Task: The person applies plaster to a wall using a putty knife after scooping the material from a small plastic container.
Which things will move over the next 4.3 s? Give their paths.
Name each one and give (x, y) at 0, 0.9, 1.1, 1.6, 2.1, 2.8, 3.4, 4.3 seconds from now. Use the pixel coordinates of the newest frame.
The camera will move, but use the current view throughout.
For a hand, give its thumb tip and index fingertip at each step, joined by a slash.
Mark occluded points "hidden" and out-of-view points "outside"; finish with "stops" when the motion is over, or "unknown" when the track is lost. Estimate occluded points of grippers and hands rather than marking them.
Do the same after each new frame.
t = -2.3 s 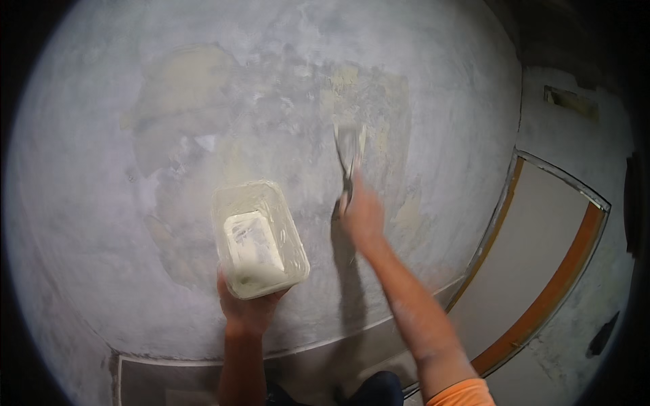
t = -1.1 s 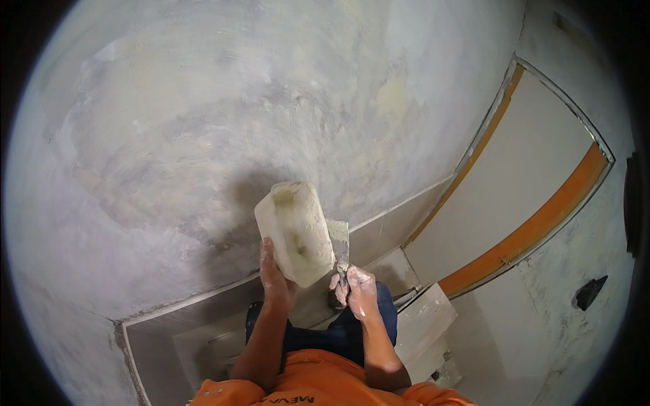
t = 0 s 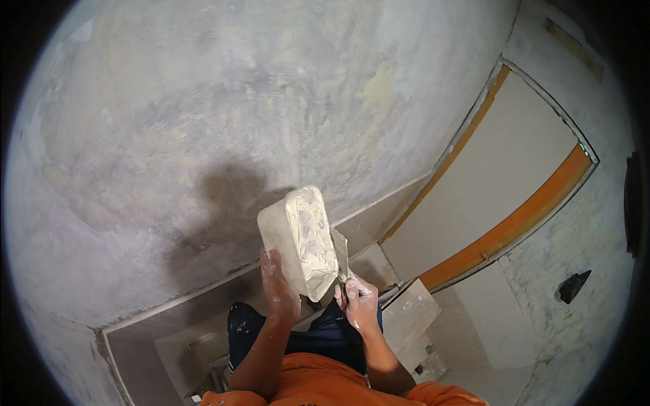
plaster-coated plastic container: (299, 242) (295, 245) (279, 238) (299, 250) (261, 238) (296, 230) (308, 217) (289, 227)
putty knife: (341, 264) (342, 264) (339, 262) (353, 249) (348, 259) (328, 254) (333, 253) (341, 288)
left hand: (274, 258)/(270, 246) (270, 259)/(262, 237) (242, 251)/(260, 235) (273, 256)/(268, 237) (229, 250)/(246, 234) (255, 227)/(282, 218) (266, 213)/(292, 203) (260, 225)/(275, 221)
right hand: (349, 277)/(335, 277) (339, 266)/(340, 261) (345, 281)/(346, 270) (357, 275)/(365, 252) (355, 287)/(361, 264) (348, 291)/(351, 265) (355, 290)/(352, 268) (371, 306)/(357, 290)

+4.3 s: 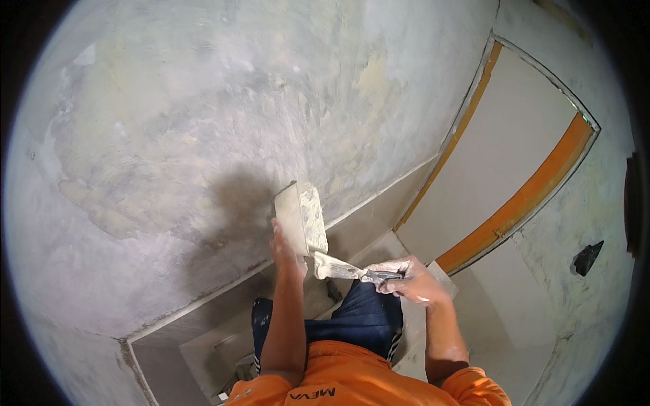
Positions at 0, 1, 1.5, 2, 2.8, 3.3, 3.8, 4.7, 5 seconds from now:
plaster-coated plastic container: (301, 220) (175, 125) (128, 129) (142, 125) (137, 125) (138, 126) (136, 131) (144, 124) (142, 128)
putty knife: (353, 272) outside outside outside outside (259, 55) outside (249, 73) (274, 5)
left hand: (273, 221)/(287, 217) (129, 179)/(166, 129) (88, 183)/(121, 127) (102, 175)/(135, 123) (96, 176)/(129, 123) (98, 174)/(129, 128) (96, 179)/(129, 134) (102, 169)/(130, 129) (102, 173)/(131, 133)
right hand: (384, 287)/(369, 273) (248, 6)/outside (227, 32)/outside outside outside (267, 110)/(275, 67) (269, 40)/(280, 15) (254, 121)/(257, 88) (280, 52)/(289, 23)

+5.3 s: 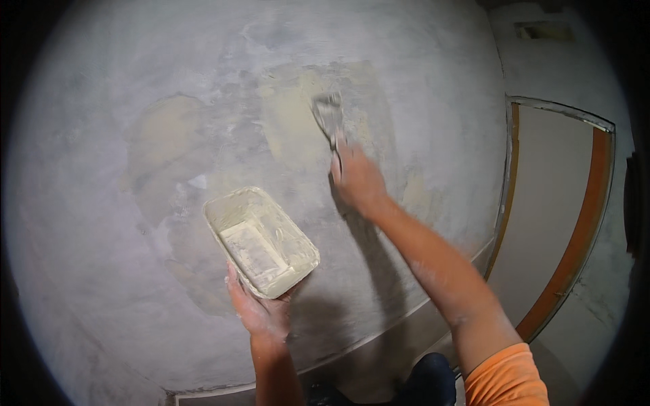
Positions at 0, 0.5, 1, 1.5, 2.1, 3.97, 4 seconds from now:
putty knife: (331, 124) (325, 127) (350, 214) (323, 183) (303, 100) (343, 237) (345, 234)
right hand: (336, 162)/(342, 142) (332, 163)/(336, 139) (356, 248)/(358, 229) (326, 222)/(329, 194) (310, 139)/(315, 116) (350, 265)/(352, 242) (355, 267)/(356, 245)

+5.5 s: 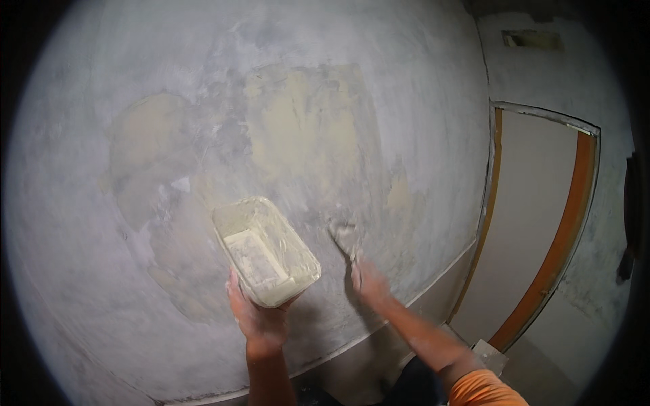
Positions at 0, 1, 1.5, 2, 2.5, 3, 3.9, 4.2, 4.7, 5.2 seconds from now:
putty knife: (350, 247) (359, 140) (350, 217) (326, 262) (322, 122) (328, 257) (340, 222) (321, 183) (370, 153) (352, 265)
left hand: (231, 269)/(256, 247) (222, 275)/(247, 250) (220, 279)/(244, 253) (222, 274)/(244, 252) (225, 283)/(247, 259) (235, 276)/(255, 252) (225, 276)/(247, 253) (227, 277)/(246, 253) (260, 283)/(254, 256) (230, 276)/(258, 260)
right hand: (354, 270)/(357, 254) (356, 163)/(365, 148) (349, 247)/(356, 230) (326, 291)/(331, 274) (324, 148)/(330, 130) (331, 280)/(335, 262) (338, 253)/(343, 238) (319, 213)/(327, 199) (368, 177)/(373, 165) (349, 284)/(354, 266)

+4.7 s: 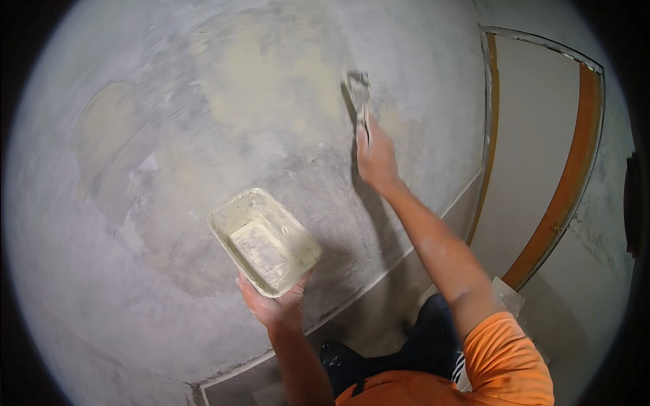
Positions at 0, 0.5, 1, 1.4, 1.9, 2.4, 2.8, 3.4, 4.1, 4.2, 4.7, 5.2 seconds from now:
plaster-coated plastic container: (264, 242) (278, 239) (279, 240) (275, 236) (277, 237) (268, 243) (265, 243) (265, 240) (260, 246) (259, 245) (264, 242) (256, 254)
putty knife: (361, 104) (360, 220) (327, 153) (351, 160) (350, 241) (311, 141) (324, 184) (345, 216) (332, 202) (348, 214) (275, 127) (320, 141)
left hand: (272, 268)/(261, 239) (244, 267)/(266, 242) (267, 274)/(266, 247) (245, 263)/(266, 236) (245, 266)/(264, 236) (251, 275)/(260, 246) (246, 279)/(255, 243) (247, 275)/(255, 242) (247, 281)/(249, 250) (246, 280)/(247, 251) (250, 277)/(251, 252) (243, 284)/(246, 264)
right hand: (362, 130)/(365, 114) (361, 239)/(363, 220) (332, 177)/(333, 163) (353, 186)/(357, 167) (354, 259)/(355, 242) (320, 174)/(322, 154) (336, 210)/(335, 189) (363, 234)/(353, 212) (342, 226)/(338, 204) (361, 232)/(355, 215) (289, 155)/(282, 129) (332, 163)/(329, 143)

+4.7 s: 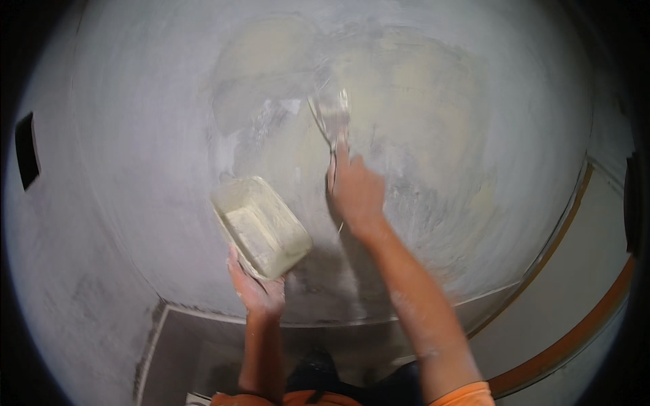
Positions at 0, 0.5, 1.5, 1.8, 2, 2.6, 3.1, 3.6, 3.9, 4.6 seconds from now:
plaster-coated plastic container: (261, 226) (248, 231) (244, 235) (257, 232) (258, 234) (257, 234) (264, 220) (276, 240) (289, 235) (312, 195)
putty knife: (335, 130) (370, 167) (318, 160) (368, 228) (358, 114) (357, 210) (344, 186) (337, 231) (314, 268) (375, 261)
left hand: (228, 249)/(246, 227) (219, 250)/(235, 233) (217, 253)/(233, 236) (226, 250)/(245, 234) (228, 252)/(244, 235) (224, 254)/(243, 234) (270, 264)/(243, 227) (238, 250)/(263, 229) (247, 246)/(277, 224) (267, 202)/(297, 184)
right hand: (333, 164)/(341, 136) (368, 195)/(377, 175) (318, 194)/(326, 177) (364, 247)/(372, 228) (356, 146)/(369, 118) (355, 230)/(363, 209) (345, 215)/(352, 188) (363, 261)/(355, 227) (339, 292)/(330, 269) (412, 271)/(389, 254)

